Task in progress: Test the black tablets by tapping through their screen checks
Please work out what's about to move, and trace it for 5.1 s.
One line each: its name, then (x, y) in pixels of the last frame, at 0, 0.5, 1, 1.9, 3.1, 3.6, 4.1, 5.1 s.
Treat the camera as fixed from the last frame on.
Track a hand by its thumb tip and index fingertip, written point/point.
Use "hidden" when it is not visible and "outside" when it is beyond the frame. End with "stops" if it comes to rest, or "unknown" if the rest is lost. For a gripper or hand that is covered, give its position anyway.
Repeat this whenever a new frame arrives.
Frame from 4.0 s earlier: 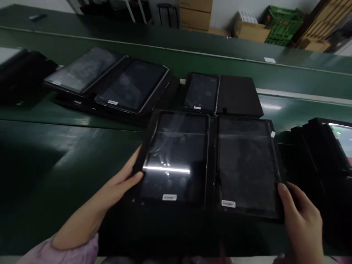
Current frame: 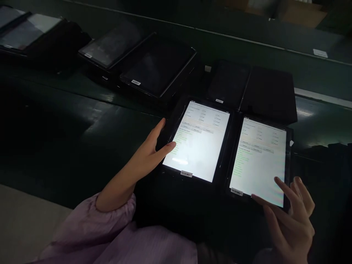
left hand: (175, 140)/(163, 118) (172, 147)/(160, 124) (174, 157)/(165, 125) (175, 156)/(165, 124) (171, 147)/(163, 124) (159, 131)/(163, 131) (164, 133)/(163, 130) (164, 133)/(165, 130)

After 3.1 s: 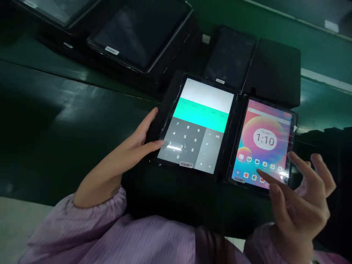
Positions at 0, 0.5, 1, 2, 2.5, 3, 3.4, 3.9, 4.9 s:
left hand: (166, 136)/(154, 109) (150, 116)/(156, 116) (157, 119)/(155, 116) (157, 119)/(157, 116) (155, 120)/(159, 117) (156, 120)/(157, 115) (155, 117)/(158, 109) (149, 127)/(160, 120) (161, 148)/(170, 123)
right hand: (269, 181)/(257, 175) (261, 168)/(252, 168) (307, 161)/(286, 148) (295, 153)/(278, 144) (260, 154)/(248, 147) (293, 147)/(281, 141) (291, 147)/(279, 141) (222, 143)/(217, 131) (203, 145)/(192, 133)

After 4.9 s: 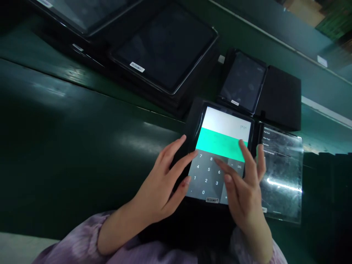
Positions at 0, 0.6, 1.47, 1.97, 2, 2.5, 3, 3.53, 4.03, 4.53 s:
black tray with two tablets: (251, 164) (251, 164) (254, 167) (248, 165) (248, 165) (239, 163) (249, 170) stops
left hand: (185, 174)/(197, 150) (182, 173)/(193, 148) (180, 145)/(180, 131) (200, 123)/(195, 108) (201, 122)/(195, 107) (201, 124)/(195, 108) (192, 141)/(189, 122) (192, 143)/(189, 121) (197, 146)/(195, 121) (198, 146)/(196, 121)
right hand: (227, 174)/(216, 160) (248, 165)/(239, 152) (286, 167)/(274, 153) unknown

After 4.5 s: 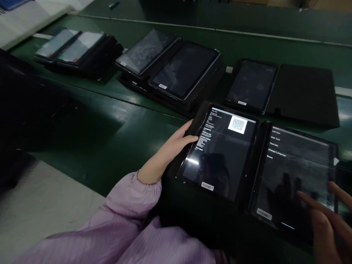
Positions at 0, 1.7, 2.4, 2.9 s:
left hand: (201, 136)/(203, 119) (203, 124)/(199, 107) (211, 114)/(206, 96) (209, 113)/(206, 96)
right hand: (314, 216)/(312, 196) (328, 194)/(315, 172) (323, 166)/(319, 147) (317, 166)/(304, 157)

